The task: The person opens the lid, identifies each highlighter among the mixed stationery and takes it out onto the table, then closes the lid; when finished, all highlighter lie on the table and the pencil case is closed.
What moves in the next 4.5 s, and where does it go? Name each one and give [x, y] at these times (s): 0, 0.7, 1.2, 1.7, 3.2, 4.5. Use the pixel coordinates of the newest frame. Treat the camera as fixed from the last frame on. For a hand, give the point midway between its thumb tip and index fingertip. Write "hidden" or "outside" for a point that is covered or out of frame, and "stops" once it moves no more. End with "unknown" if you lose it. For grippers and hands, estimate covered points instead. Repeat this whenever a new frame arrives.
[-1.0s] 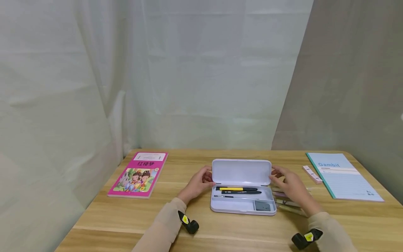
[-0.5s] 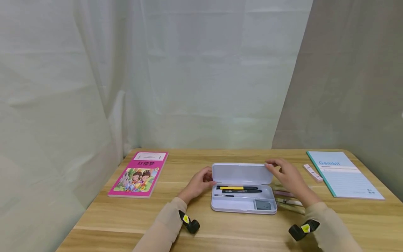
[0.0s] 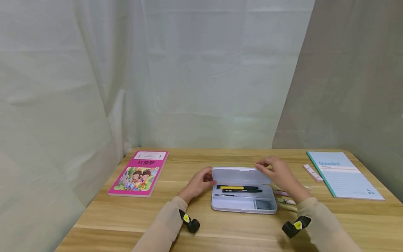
left hand: [210, 179] [213, 183] [216, 188] [220, 193] stops
right hand: [250, 167] [250, 175] [250, 183] [249, 191] [250, 196] [249, 196]

